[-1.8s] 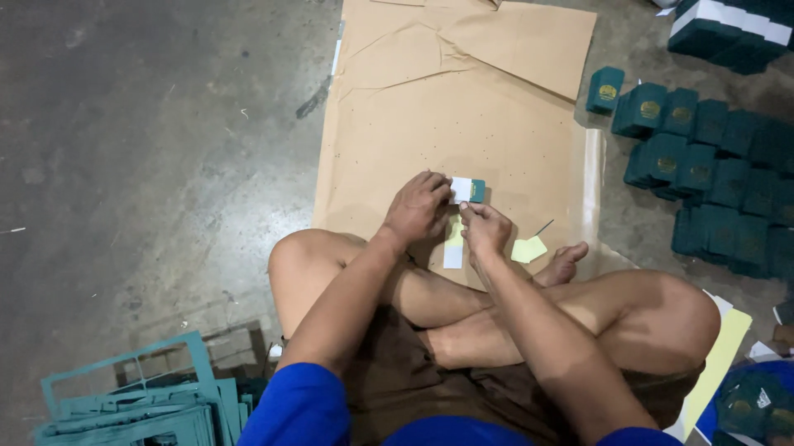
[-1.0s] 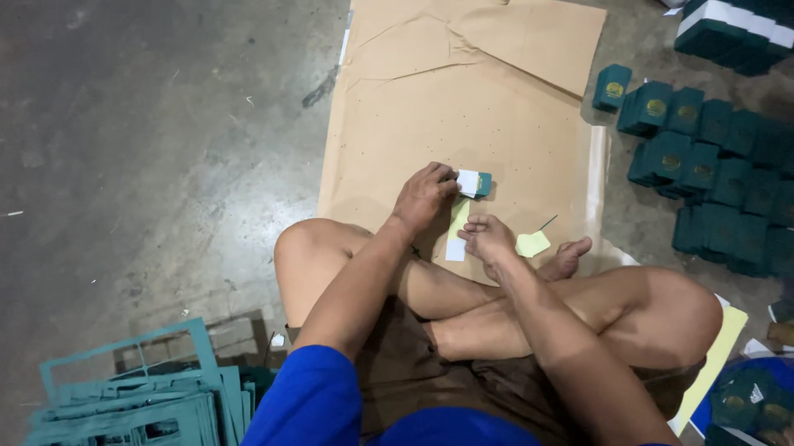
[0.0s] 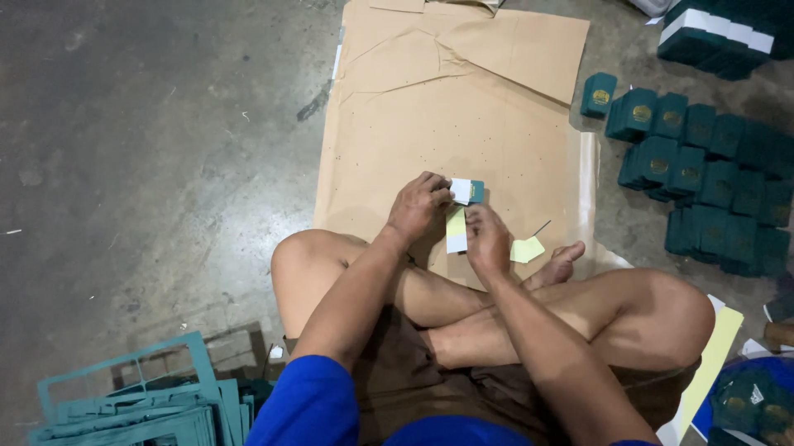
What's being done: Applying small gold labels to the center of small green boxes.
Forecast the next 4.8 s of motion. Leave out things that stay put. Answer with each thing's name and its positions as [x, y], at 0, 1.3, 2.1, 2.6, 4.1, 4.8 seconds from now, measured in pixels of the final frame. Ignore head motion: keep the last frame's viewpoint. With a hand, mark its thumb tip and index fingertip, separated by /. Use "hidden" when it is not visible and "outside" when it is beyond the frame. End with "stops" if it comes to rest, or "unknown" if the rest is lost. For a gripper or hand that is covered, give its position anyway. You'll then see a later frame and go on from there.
stack of green tags with gold logo: [466, 191] [464, 190] [465, 189] [465, 189] [465, 193] [458, 209]
white and yellow paper strip: [457, 217] [458, 192] [463, 186] [461, 181] hidden [454, 210]
right hand: [468, 227]/[475, 213] [465, 201]/[465, 197] [468, 193]/[471, 186] [465, 188]/[477, 180] [461, 196]/[483, 186] [461, 227]/[458, 178]

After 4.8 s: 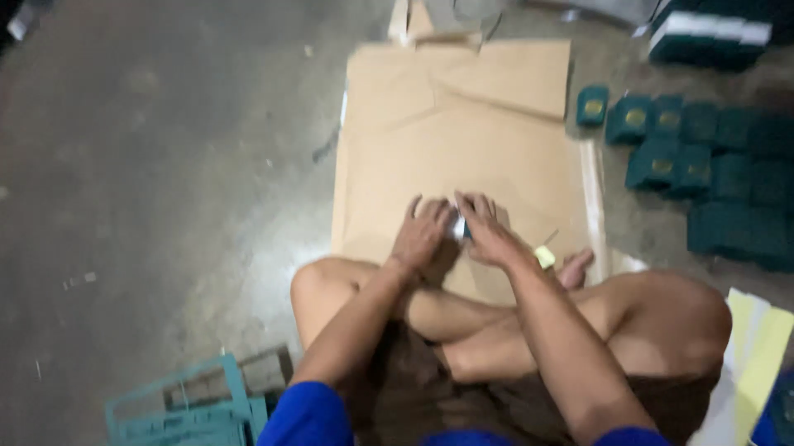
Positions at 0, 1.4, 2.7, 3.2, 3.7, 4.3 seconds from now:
stack of green tags with gold logo: [460, 227] [475, 221] hidden hidden hidden hidden
left hand: [443, 231]/[449, 204] [464, 247]/[464, 214] [528, 194]/[500, 173] [531, 193]/[506, 170] [529, 193]/[503, 175] [489, 202]/[482, 195]
right hand: [465, 243]/[455, 197] [473, 237]/[487, 194] outside/[793, 80] unknown

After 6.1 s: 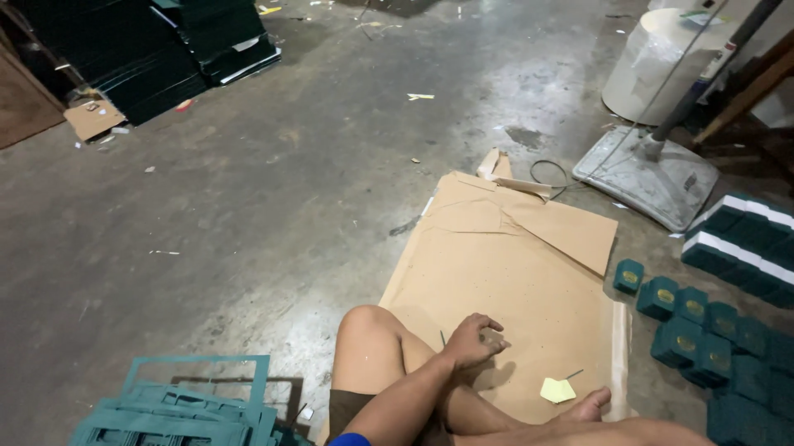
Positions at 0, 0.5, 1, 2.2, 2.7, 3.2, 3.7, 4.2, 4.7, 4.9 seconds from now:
white and yellow paper strip: hidden hidden [747, 378] [534, 310] [514, 316] stops
left hand: [507, 346]/[498, 330] [502, 343]/[496, 329] [500, 335]/[497, 322] [528, 376]/[539, 356] [658, 379]/[656, 373] [703, 421]/[712, 389] [703, 417]/[699, 398] [716, 422]/[702, 425] [701, 407]/[701, 411] [705, 408]/[707, 412]

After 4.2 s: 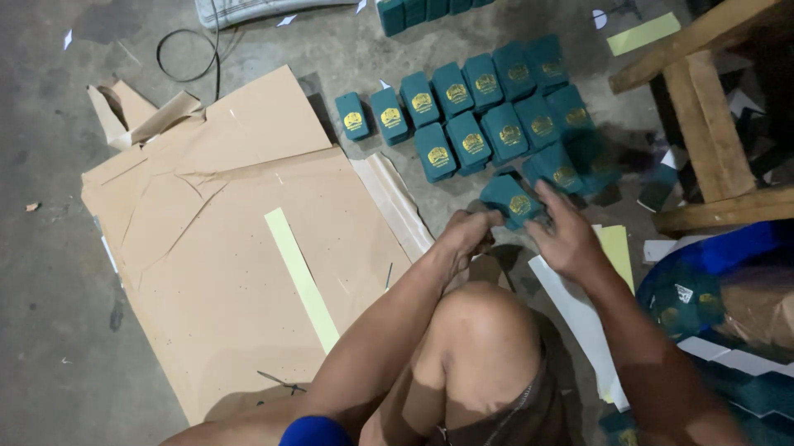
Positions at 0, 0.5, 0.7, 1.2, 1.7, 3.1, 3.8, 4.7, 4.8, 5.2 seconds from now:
stack of green tags with gold logo: [511, 201] [500, 203] [501, 205] [497, 204] [500, 210] [354, 279] [243, 365] [239, 367] [238, 367] [246, 359]
left hand: [501, 218]/[496, 227] [486, 210]/[488, 214] [489, 208]/[493, 210] [486, 205]/[493, 207] [485, 205]/[487, 213] [360, 254]/[370, 258] [306, 338]/[257, 297] [301, 342]/[271, 308] [301, 342]/[271, 308] [303, 338]/[256, 298]
right hand: [532, 224]/[545, 181] [501, 211]/[506, 202] [502, 205]/[502, 203] [497, 214]/[512, 185] [494, 220]/[507, 206] [383, 276]/[390, 214] [310, 333]/[279, 298] [292, 309]/[279, 294] [289, 299]/[278, 290] [295, 293]/[286, 288]

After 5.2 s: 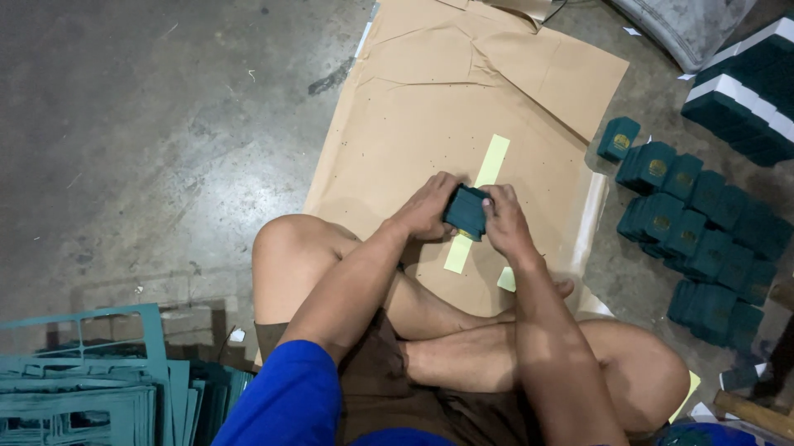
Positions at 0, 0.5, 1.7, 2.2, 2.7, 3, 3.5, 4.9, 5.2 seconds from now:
left hand: [451, 233]/[465, 173] [452, 233]/[468, 176] [458, 231]/[465, 175] [460, 231]/[473, 180] [470, 239]/[468, 192] [459, 237]/[465, 190] [459, 235]/[463, 195] [459, 234]/[467, 193] [453, 226]/[467, 190]
right hand: [488, 200]/[483, 189] [466, 226]/[480, 175] [457, 229]/[477, 182] [460, 232]/[477, 182] [469, 238]/[477, 180] [463, 241]/[465, 181] [470, 248]/[472, 190] [468, 236]/[476, 185] [471, 231]/[481, 185]

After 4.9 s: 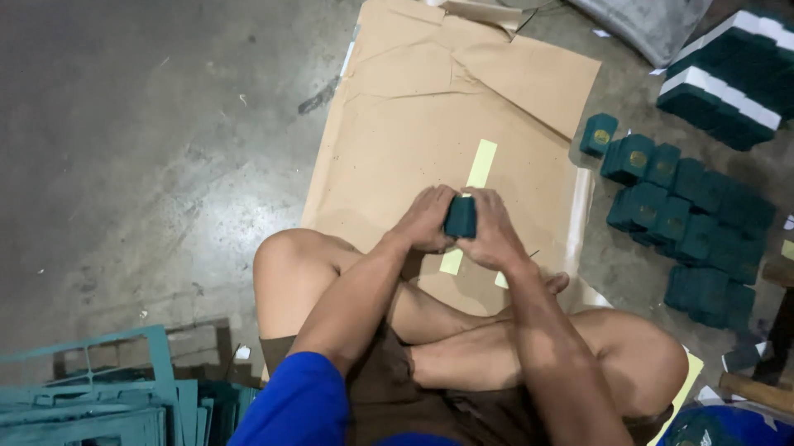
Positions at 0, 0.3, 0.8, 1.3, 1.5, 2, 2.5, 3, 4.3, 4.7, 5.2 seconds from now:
white and yellow paper strip: [471, 191] [471, 191] [471, 191] [471, 191] [471, 191] [471, 191] [471, 191] [471, 191] [507, 277] [495, 265] [500, 251]
stack of green tags with gold logo: [460, 217] [459, 209] [440, 188] [472, 249] [474, 237] [471, 218] [460, 214] [454, 216] [468, 236] stops
left hand: [452, 238]/[456, 198] [445, 231]/[456, 194] [436, 209]/[421, 179] [451, 255]/[450, 233] [455, 240]/[449, 218] [457, 217]/[444, 213] [451, 215]/[430, 206] [450, 214]/[424, 203] [449, 294]/[448, 275] [439, 259]/[441, 250] [436, 258]/[439, 245]
right hand: [461, 239]/[464, 189] [464, 234]/[469, 189] [452, 268]/[470, 211] [478, 255]/[488, 215] [477, 238]/[477, 217] [478, 214]/[474, 210] [471, 213]/[466, 215] [478, 211]/[469, 213] [457, 271]/[455, 260] [447, 264]/[448, 258] [445, 262]/[444, 256]

